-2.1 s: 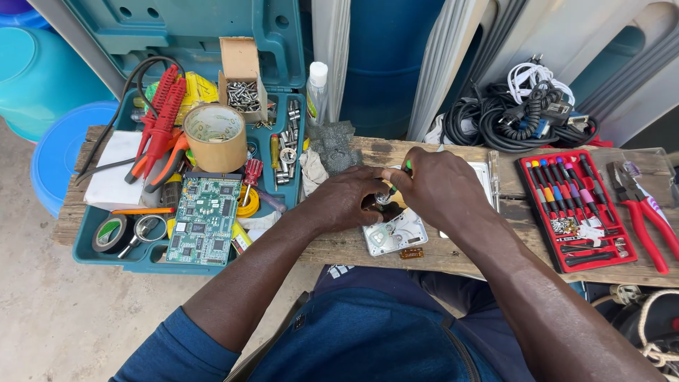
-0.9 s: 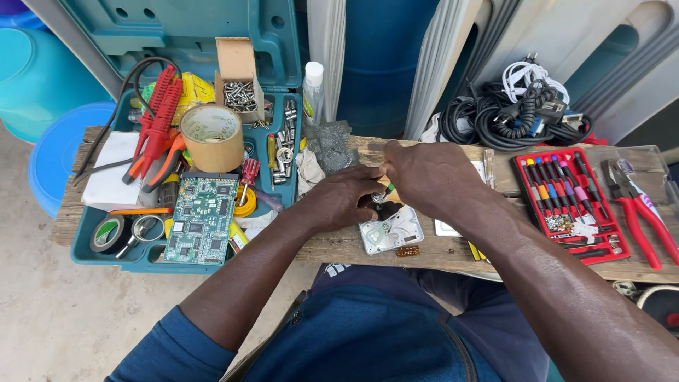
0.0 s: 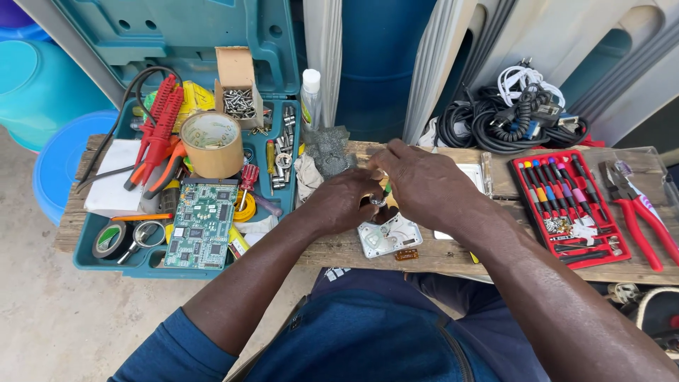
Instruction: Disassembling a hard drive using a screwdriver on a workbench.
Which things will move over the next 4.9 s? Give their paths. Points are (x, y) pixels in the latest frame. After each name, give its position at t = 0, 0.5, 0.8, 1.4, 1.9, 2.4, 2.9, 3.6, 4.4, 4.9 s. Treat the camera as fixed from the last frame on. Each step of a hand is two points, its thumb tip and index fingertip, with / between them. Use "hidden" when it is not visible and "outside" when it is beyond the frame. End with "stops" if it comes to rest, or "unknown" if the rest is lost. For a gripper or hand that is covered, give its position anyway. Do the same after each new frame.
green and black precision screwdriver: (387, 189) (391, 191) (396, 189) (406, 185) (414, 182) (436, 217) (456, 249) (587, 235) (396, 164) (381, 177)
left hand: (377, 209)/(382, 197) (384, 202)/(379, 197) (381, 203)/(378, 197) (381, 203)/(379, 197) (385, 199)/(381, 196) (392, 191)/(392, 190) (420, 209)/(436, 201) (380, 187)/(391, 180) (377, 178)/(390, 174) (374, 184)/(382, 182)
right hand: (392, 174)/(377, 165) (399, 188)/(381, 169) (393, 173)/(399, 166) (391, 180)/(383, 173) (421, 183)/(419, 146) (421, 203)/(409, 198) (435, 205)/(431, 204) (565, 233)/(560, 226) (393, 143)/(391, 133) (372, 155)/(369, 152)

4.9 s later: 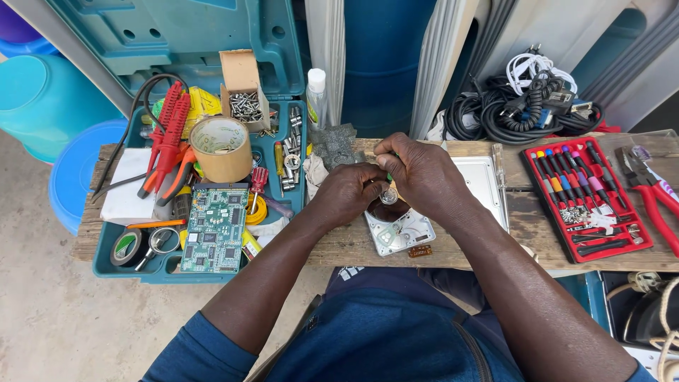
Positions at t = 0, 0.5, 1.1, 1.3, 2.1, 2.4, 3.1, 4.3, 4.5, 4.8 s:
green and black precision screwdriver: (390, 175) (391, 175) (389, 182) (389, 181) (389, 178) (389, 177) hidden (413, 174) (440, 166) (441, 180)
left hand: (383, 183)/(391, 180) (384, 181)/(391, 179) (381, 180)/(389, 180) (375, 185)/(377, 190) (374, 185)/(376, 183) (374, 186)/(387, 174) (389, 184)/(387, 167) (382, 191)/(382, 192) stops
right hand: (380, 154)/(378, 151) (386, 153)/(383, 151) (379, 158)/(398, 160) (366, 168)/(386, 171) (372, 171)/(388, 152) (391, 169)/(377, 153) (378, 164)/(380, 151) (419, 164)/(411, 148) (451, 148)/(450, 128) (448, 153)/(448, 139)

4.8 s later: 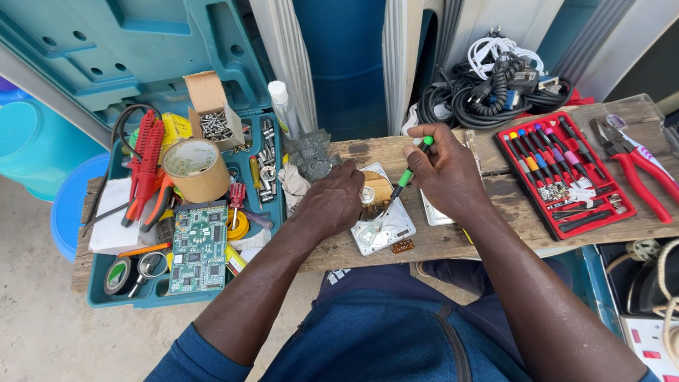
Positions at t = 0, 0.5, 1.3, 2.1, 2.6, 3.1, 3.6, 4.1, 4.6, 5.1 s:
green and black precision screwdriver: (407, 175) (409, 201) (414, 198) (594, 163) (388, 166) (368, 171) (366, 170) (362, 168) (359, 164) (370, 161)
left hand: (356, 193)/(358, 188) (359, 192)/(353, 198) (368, 181)/(378, 180) (352, 191)/(360, 186) (359, 185)/(368, 182) (362, 179)/(370, 176) (358, 184)/(368, 184) (366, 194)/(364, 190) (361, 181)/(353, 189) (373, 183)/(360, 187)
right hand: (410, 148)/(410, 134) (404, 178)/(391, 170) (388, 182)/(385, 187) (569, 159)/(570, 175) (385, 148)/(382, 145) (360, 154)/(360, 154) (356, 155)/(372, 160) (353, 172)/(362, 166) (350, 166)/(359, 163) (351, 164)/(366, 161)

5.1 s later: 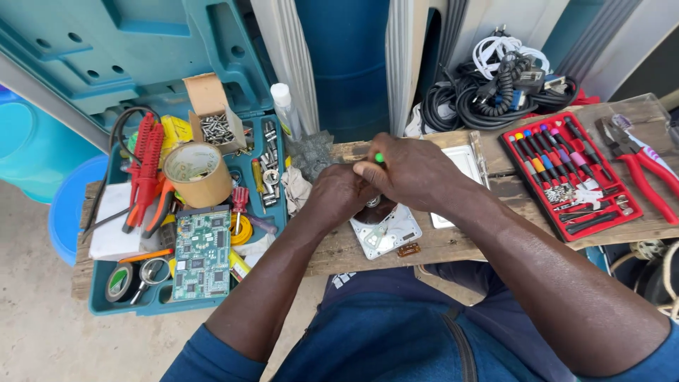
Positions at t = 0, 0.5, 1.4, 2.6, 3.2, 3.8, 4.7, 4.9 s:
green and black precision screwdriver: (379, 161) (382, 161) (382, 172) (389, 180) (396, 174) (403, 168) (419, 186) (425, 188)
left hand: (381, 183)/(367, 187) (384, 184)/(380, 183) (376, 188)/(387, 183) (369, 191)/(371, 191) (365, 187)/(373, 183) (371, 188)/(379, 189) stops
right hand: (360, 164)/(374, 161) (364, 166)/(384, 152) (379, 178)/(380, 165) (401, 175)/(393, 166) (379, 169)/(370, 155) (412, 165)/(404, 137) (425, 171)/(431, 174) (435, 171)/(439, 175)

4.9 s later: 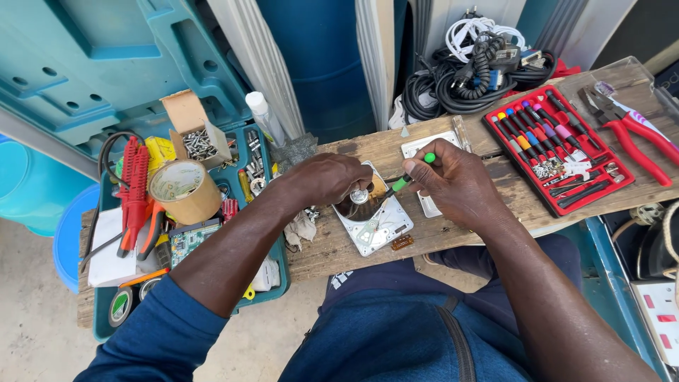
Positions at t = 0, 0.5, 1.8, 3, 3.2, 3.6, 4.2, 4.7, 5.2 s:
green and black precision screwdriver: (403, 181) (422, 174) (603, 151) (361, 185) (360, 186) (358, 184) (356, 186) stops
left hand: (355, 184)/(364, 189) (391, 178)/(390, 173) (331, 195)/(340, 187) (360, 213)/(356, 198) (360, 213)/(358, 197) (361, 213)/(357, 197) (359, 215)/(354, 197) stops
right hand: (410, 163)/(416, 167) (401, 176)/(395, 177) (577, 150)/(570, 148) (361, 181)/(362, 174) (358, 178)/(360, 172) (359, 177)/(360, 172) (339, 169)/(375, 177) (342, 174)/(370, 175) (339, 161)/(380, 168)

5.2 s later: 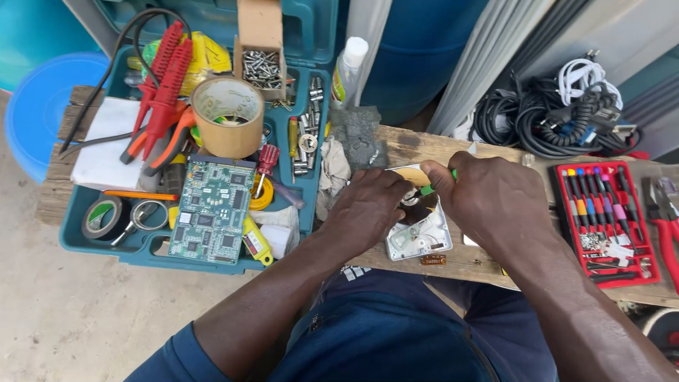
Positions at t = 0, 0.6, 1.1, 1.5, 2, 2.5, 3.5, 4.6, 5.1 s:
green and black precision screwdriver: (429, 189) (426, 188) (430, 191) (438, 188) (444, 187) (444, 189) (496, 197) (469, 197) (505, 206)
left hand: (403, 217)/(408, 192) (401, 216)/(413, 183) (400, 209)/(403, 196) (408, 209)/(411, 195) (409, 206)/(413, 196) (407, 206)/(413, 194) (418, 197)/(415, 191) (441, 193)/(443, 184) (484, 224)/(498, 218)
right hand: (430, 161)/(462, 183) (431, 184)/(421, 162) (438, 180)/(430, 168) (443, 180)/(436, 167) (451, 177)/(447, 168) (456, 181)/(443, 160) (510, 199)/(508, 171) (469, 206)/(454, 201) (481, 218)/(482, 226)

